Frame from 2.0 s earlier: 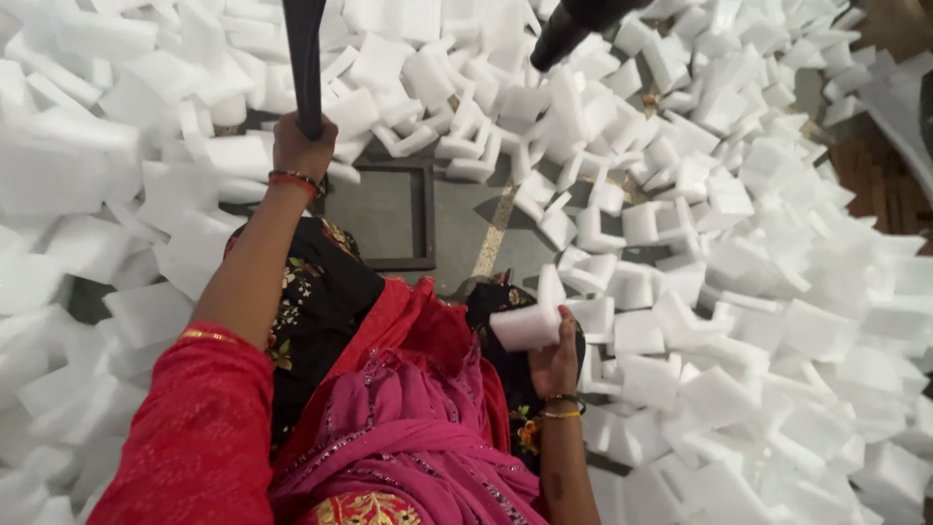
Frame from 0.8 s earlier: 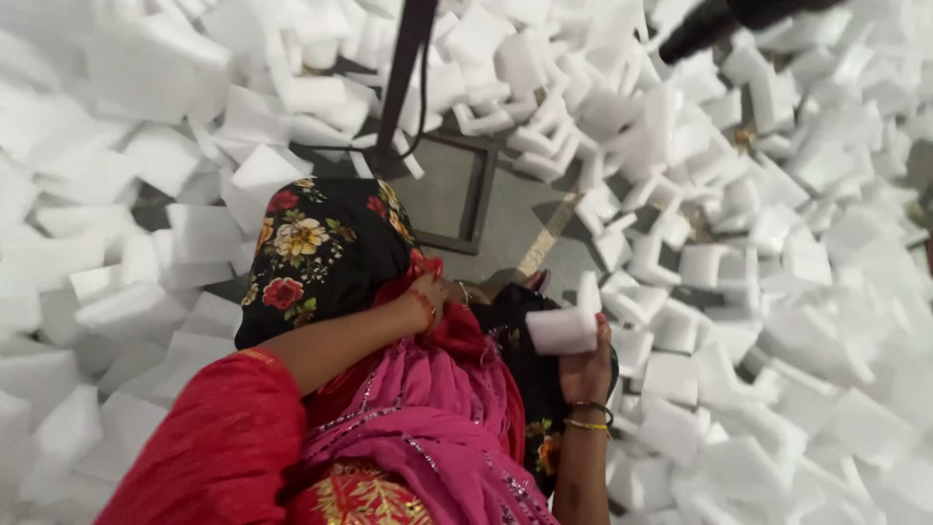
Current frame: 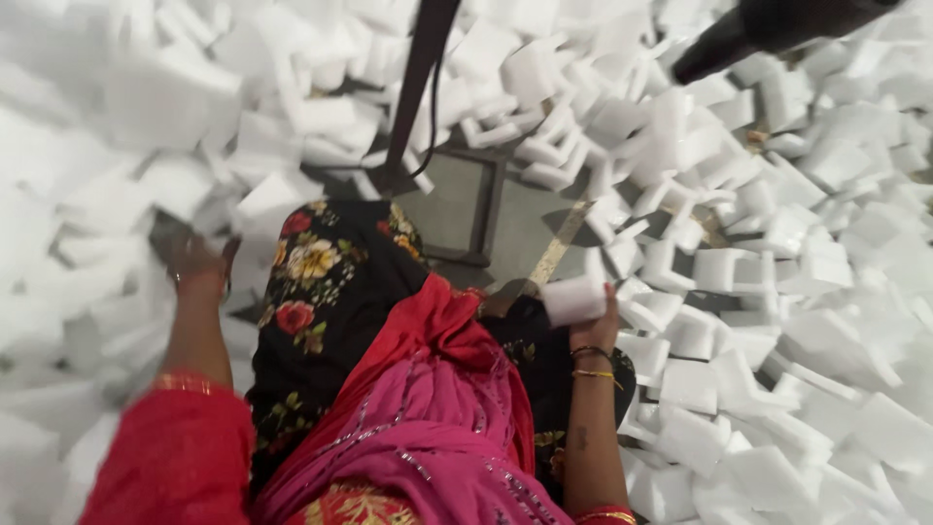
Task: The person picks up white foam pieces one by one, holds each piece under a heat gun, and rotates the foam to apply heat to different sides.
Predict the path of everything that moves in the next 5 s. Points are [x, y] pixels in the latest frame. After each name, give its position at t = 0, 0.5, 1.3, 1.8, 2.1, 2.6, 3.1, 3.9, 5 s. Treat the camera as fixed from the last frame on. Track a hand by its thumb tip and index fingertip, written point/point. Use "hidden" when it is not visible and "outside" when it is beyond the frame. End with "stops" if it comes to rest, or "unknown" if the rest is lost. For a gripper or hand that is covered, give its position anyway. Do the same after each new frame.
white L-shaped foam piece: [577, 296] [582, 296] [553, 335] [564, 355] [552, 362] [589, 267] [668, 135] [548, 341] [606, 235]
white flat foam square: hidden [277, 205] [470, 349] [511, 324] [517, 315] [543, 250] [623, 112] [500, 330] [561, 223]
left hand: [247, 225]/[195, 219] [231, 210]/[197, 188] [470, 319]/[499, 353] [506, 331]/[520, 293] [507, 329]/[523, 287] [520, 217]/[563, 211] [608, 24]/[640, 23] [521, 399]/[511, 283] [547, 190]/[583, 199]
right hand: [610, 288]/[597, 280] [585, 305]/[631, 284] [514, 383]/[502, 384] [513, 389]/[621, 353] [508, 407]/[614, 359] [593, 297]/[625, 243] [729, 115]/[723, 73] [559, 397]/[584, 321] [601, 245]/[629, 221]

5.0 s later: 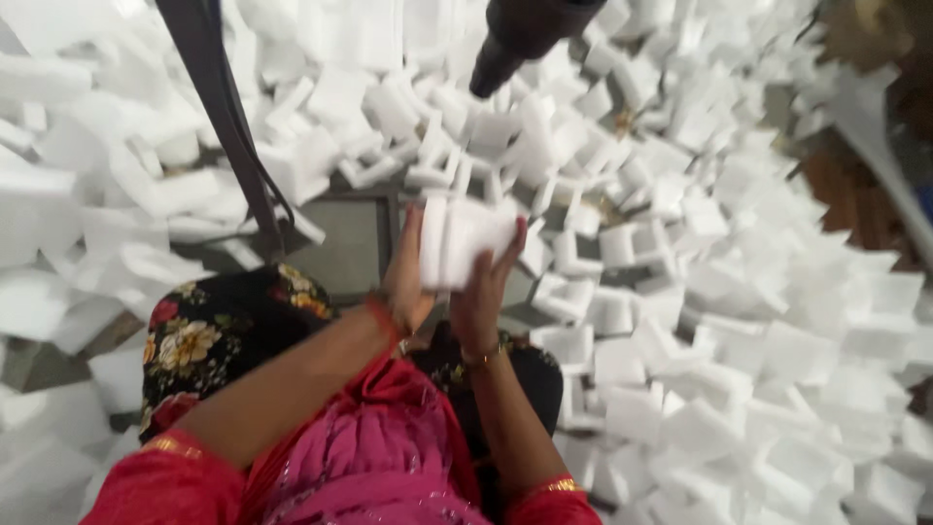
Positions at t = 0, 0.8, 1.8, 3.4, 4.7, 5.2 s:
white L-shaped foam piece: [480, 244] [469, 240] [439, 359] hidden hidden hidden
white flat foam square: [433, 242] [425, 233] [391, 366] hidden hidden hidden
white flat foam square: hidden hidden hidden [335, 318] [424, 346] [423, 327]
white L-shaped foam piece: hidden hidden hidden hidden [428, 408] [440, 382]
left hand: [411, 213]/[454, 211] [420, 219]/[422, 178] [404, 425]/[394, 310] [308, 347]/[303, 349] [403, 389]/[418, 344] [411, 353]/[411, 316]
right hand: [476, 255]/[492, 226] [470, 251]/[523, 208] [469, 402]/[473, 384] [410, 348]/[406, 307] [449, 357]/[449, 334] [454, 348]/[424, 341]

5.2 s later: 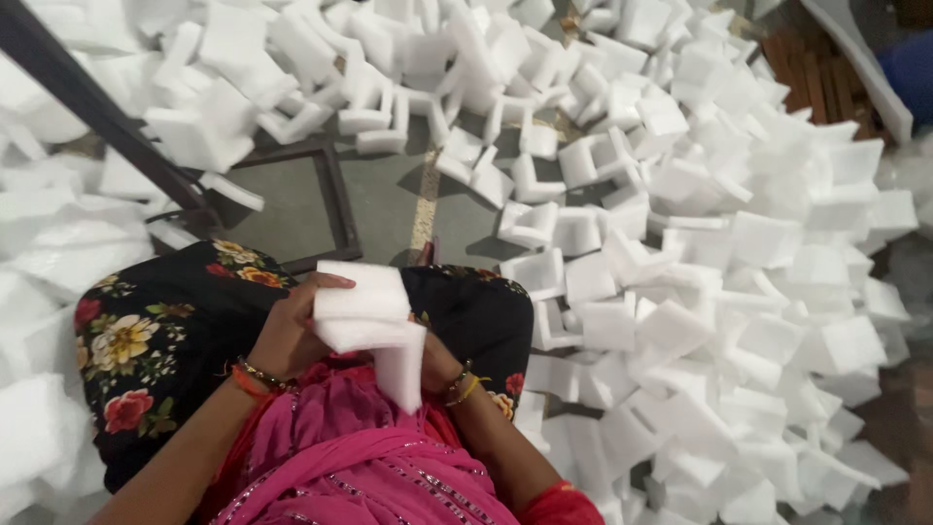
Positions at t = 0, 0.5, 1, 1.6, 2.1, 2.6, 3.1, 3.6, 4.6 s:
white flat foam square: [360, 296] [329, 282] [291, 334] [308, 299] [331, 209] [376, 30] [339, 252] [303, 302] [342, 179]
white L-shaped foam piece: [391, 350] [426, 305] [332, 336] [350, 315] [370, 212] [407, 64] [379, 246] [350, 298] [385, 176]
left hand: [352, 326]/[344, 287] [319, 326]/[316, 301] [278, 294]/[336, 292] [297, 276]/[315, 244] [285, 161]/[342, 146] [370, 57]/outside [329, 231]/[336, 184] [345, 333]/[292, 252] [288, 143]/[350, 132]
right hand: [399, 313]/[369, 311] [445, 321]/[462, 281] [354, 357]/[363, 321] [335, 355]/[400, 276] [370, 211]/[397, 160] [425, 28]/outside [372, 264]/[420, 199] [351, 357]/[407, 269] [377, 181]/[416, 133]

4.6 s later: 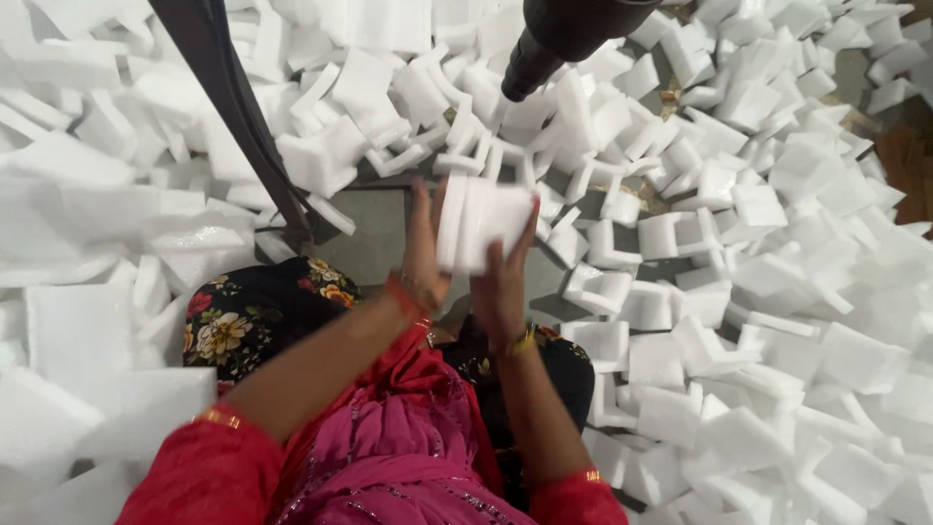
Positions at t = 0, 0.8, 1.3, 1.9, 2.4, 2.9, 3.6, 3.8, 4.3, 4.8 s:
white flat foam square: [452, 225] [452, 264] [419, 364] [384, 366] [386, 379] [636, 355] hidden hidden hidden hidden
white L-shaped foam piece: [493, 227] [494, 268] [465, 347] [428, 348] [429, 372] [667, 348] hidden hidden hidden hidden
white L-shaped foam piece: [457, 192] [457, 192] [457, 192] [457, 192] [457, 192] [457, 192] [457, 192] [457, 192] [466, 167] [465, 151]
white flat foam square: [207, 251] [207, 251] [207, 251] [207, 251] [207, 251] [207, 251] [207, 251] [207, 251] [207, 251] [222, 209]
left hand: [411, 186]/[462, 180] [440, 250]/[453, 209] [446, 414]/[398, 311] [381, 338]/[409, 325] [392, 345]/[418, 333] [411, 374]/[441, 349] outside outside [247, 330]/[252, 324] [258, 249]/[241, 228]
right hand: [488, 235]/[531, 193] [479, 302]/[549, 262] [424, 442]/[462, 391] [496, 345]/[491, 334] [460, 358]/[459, 339] [641, 370]/[629, 344] [501, 326]/[490, 318] [472, 272]/[470, 273] [456, 184]/[470, 176] [454, 174]/[470, 161]

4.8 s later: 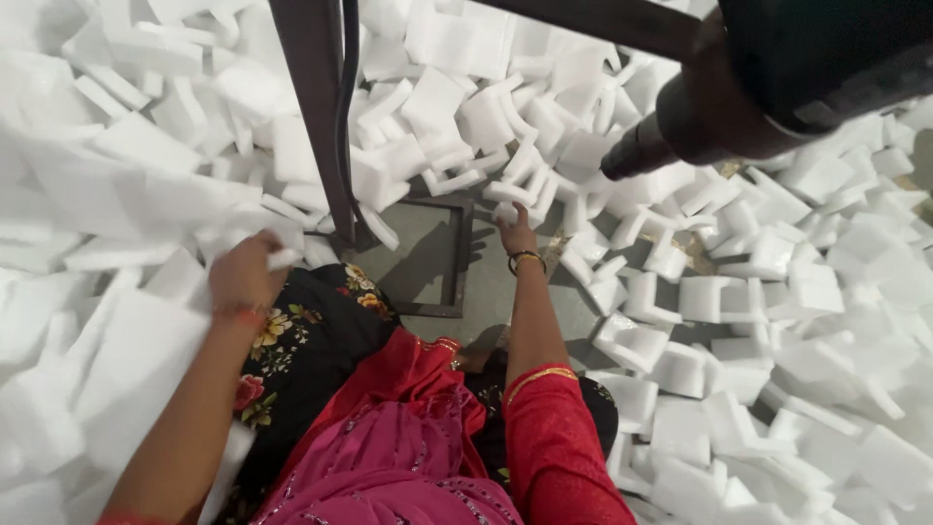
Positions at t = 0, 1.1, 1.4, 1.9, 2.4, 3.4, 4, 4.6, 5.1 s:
white L-shaped foam piece: [518, 211] hidden hidden hidden hidden hidden [594, 316] [631, 429] hidden
white flat foam square: [262, 238] [396, 421] [378, 455] [345, 438] [392, 479] [437, 477] [536, 191] [545, 282] [420, 490]
left hand: [291, 272]/[278, 248] [372, 366]/[407, 380] [406, 394]/[441, 420] [379, 377]/[411, 393] [398, 457]/[434, 359] [428, 438]/[461, 366] [492, 144]/[542, 127] [514, 223]/[559, 168] [460, 505]/[451, 377]
right hand: [498, 215]/[515, 203] [436, 447]/[447, 417] [413, 487]/[378, 520] [396, 494]/outside [438, 504]/[535, 446] [462, 498]/[553, 449] [585, 239]/[610, 191] [587, 318]/[647, 240] [460, 487]/[545, 417]

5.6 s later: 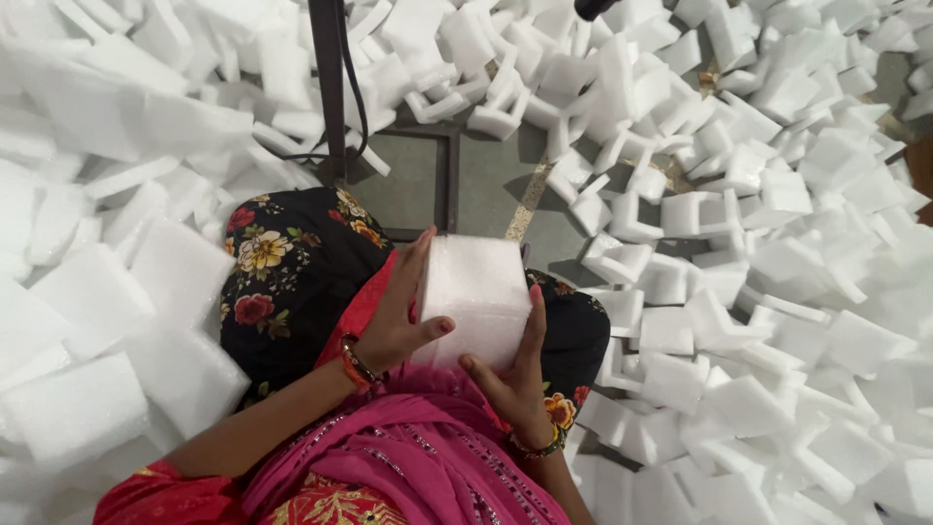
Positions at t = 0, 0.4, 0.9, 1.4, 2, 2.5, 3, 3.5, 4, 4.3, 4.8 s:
white L-shaped foam piece: [478, 299] [477, 297] [526, 209] [608, 55] [541, 259] [517, 291] [487, 301] [498, 338] [495, 349] [491, 346] hidden
white flat foam square: [429, 286] [431, 284] [484, 200] [568, 19] [496, 239] [476, 278] [435, 288] [444, 339] [442, 348] [442, 340] hidden
left hand: [454, 324]/[429, 232] [450, 305]/[435, 230] [457, 141]/[511, 154] outside [492, 244]/[508, 191] [501, 347]/[471, 270] [474, 372]/[450, 301] [460, 400]/[472, 326] [452, 407]/[478, 314] [430, 372]/[450, 284] [267, 156]/[280, 139]
right hand: [461, 358]/[536, 286] [459, 354]/[532, 291] [509, 224]/[572, 185] [629, 34]/outside [510, 313]/[589, 275] [478, 352]/[547, 325] [473, 405]/[495, 376] [586, 335]/[539, 292] [543, 326]/[533, 301] [528, 341]/[524, 316] [795, 396]/[799, 346]

